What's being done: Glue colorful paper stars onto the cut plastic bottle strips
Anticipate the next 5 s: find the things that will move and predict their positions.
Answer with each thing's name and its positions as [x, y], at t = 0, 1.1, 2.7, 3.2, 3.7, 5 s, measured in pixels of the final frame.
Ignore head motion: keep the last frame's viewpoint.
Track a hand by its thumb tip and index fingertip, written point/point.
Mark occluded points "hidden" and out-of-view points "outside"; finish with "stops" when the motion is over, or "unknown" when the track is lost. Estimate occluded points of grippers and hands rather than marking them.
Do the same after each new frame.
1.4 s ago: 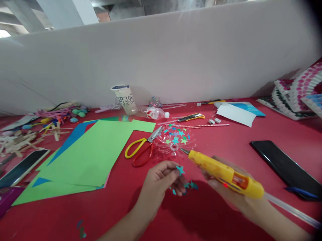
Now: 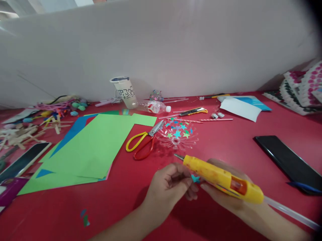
yellow hot glue gun: [224, 179] [232, 178] hidden hidden [237, 163] [205, 164]
large light blue paper star: [195, 178] [173, 157] [175, 157] [175, 157] [171, 154] [177, 154]
left hand: [191, 179]/[189, 180] [173, 157]/[174, 163] [174, 159]/[176, 165] [172, 161]/[175, 165] [170, 153]/[172, 159] [173, 157]/[174, 167]

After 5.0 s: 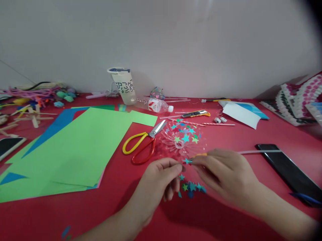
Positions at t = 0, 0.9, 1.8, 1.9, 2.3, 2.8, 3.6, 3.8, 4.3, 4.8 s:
large light blue paper star: [187, 161] [183, 156] [179, 155] [179, 156] [178, 155] [178, 155] [172, 153] [171, 151] stops
left hand: [182, 164]/[183, 176] [180, 164]/[180, 153] [177, 159]/[179, 154] [177, 159]/[178, 155] [176, 158]/[176, 156] [176, 157]/[177, 157] [173, 155]/[172, 151] [174, 158]/[172, 150] [173, 159]/[169, 147] [173, 159]/[170, 147]
right hand: [199, 168]/[195, 169] [186, 153]/[190, 158] [183, 152]/[186, 157] [184, 153]/[185, 157] [186, 152]/[185, 155] [185, 153]/[185, 154] [182, 154]/[177, 151] [181, 152]/[177, 149] [175, 150]/[172, 149] [175, 149]/[171, 151]

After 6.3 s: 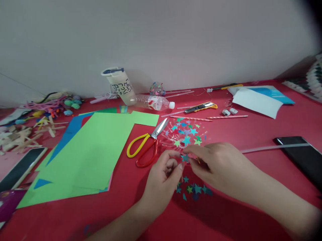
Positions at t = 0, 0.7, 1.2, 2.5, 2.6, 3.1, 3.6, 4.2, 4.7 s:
large light blue paper star: [185, 158] [186, 156] [186, 154] [186, 154] [186, 153] [196, 142] [203, 142] [216, 129] [216, 137]
cut plastic bottle top with star-covered strips: [184, 138] [184, 137] [185, 135] [185, 135] [186, 135] [185, 135] [192, 135] [197, 134] [201, 134]
left hand: [181, 163]/[181, 159] [185, 156]/[185, 158] [188, 155]/[187, 156] [187, 157]/[185, 153] [187, 157]/[184, 152] [182, 159]/[182, 154] [204, 158]/[196, 130] [198, 148]/[201, 131] [194, 147]/[206, 136]
right hand: [195, 159]/[188, 158] [201, 153]/[192, 149] [197, 153]/[192, 152] [197, 153]/[191, 156] [199, 151]/[191, 153] [210, 141]/[207, 146] [215, 138]/[209, 142] [227, 128]/[228, 130] [232, 123]/[253, 137]

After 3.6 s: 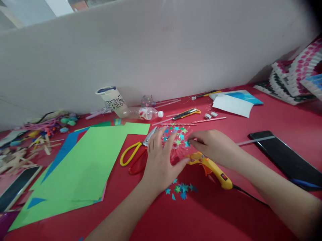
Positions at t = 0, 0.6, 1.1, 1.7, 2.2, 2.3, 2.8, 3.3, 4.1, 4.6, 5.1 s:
yellow hot glue gun: [209, 165] [209, 165] [209, 165] [209, 165] [209, 165] [209, 165] [207, 162] [208, 153] [212, 153] stops
large light blue paper star: [187, 144] [194, 132] [196, 139] [197, 144] [170, 163] [170, 163] [165, 165] stops
cut plastic bottle top with star-covered strips: [177, 139] [181, 137] [184, 137] [181, 139] [165, 144] [164, 144] [165, 149] stops
left hand: [186, 158]/[177, 134] [181, 150]/[182, 134] [178, 149]/[187, 139] [170, 153]/[169, 131] [156, 148]/[153, 134] [154, 150]/[151, 135] [149, 157]/[144, 139] [150, 173]/[153, 168] [166, 185]/[169, 185] [165, 181]/[167, 182] [172, 184]/[173, 184]
right hand: [193, 140]/[191, 144] [200, 130]/[201, 132] [202, 126]/[217, 135] [204, 136]/[191, 128] [191, 152]/[180, 144] [190, 155]/[180, 148] [212, 168]/[203, 154] [210, 163]/[205, 157] [181, 186]/[176, 185] [185, 179]/[184, 181] [178, 184]/[177, 186]

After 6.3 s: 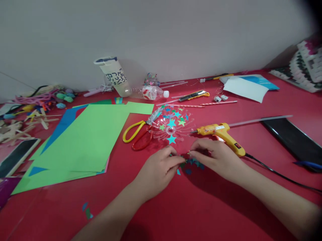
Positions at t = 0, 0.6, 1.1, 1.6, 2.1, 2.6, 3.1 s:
purple paper star: hidden hidden hidden hidden hidden [189, 162] [197, 166]
left hand: [177, 164]/[186, 162] [177, 166]/[188, 166] [180, 164]/[186, 164] [178, 163]/[186, 162] [176, 163]/[182, 165] [188, 162]/[190, 171] [197, 168]/[196, 172]
right hand: [192, 153]/[193, 158] [199, 147]/[198, 152] [198, 149]/[197, 153] [195, 155]/[193, 154] [190, 158]/[193, 162] [195, 161]/[194, 162] [220, 140]/[226, 145]

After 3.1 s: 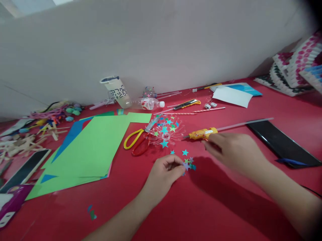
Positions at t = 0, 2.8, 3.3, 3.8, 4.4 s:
yellow hot glue gun: [207, 135] [211, 163] [211, 164] [212, 164] [217, 146]
purple paper star: [187, 166] [168, 155] [168, 155] [168, 154] [174, 159]
left hand: [186, 167]/[185, 171] [165, 158]/[166, 163] [165, 157]/[166, 164] [166, 157]/[166, 163] [171, 160]/[173, 166]
right hand: [207, 143]/[214, 148] [199, 174]/[198, 176] [202, 175]/[194, 172] [198, 174]/[211, 181] [216, 159]/[214, 165]

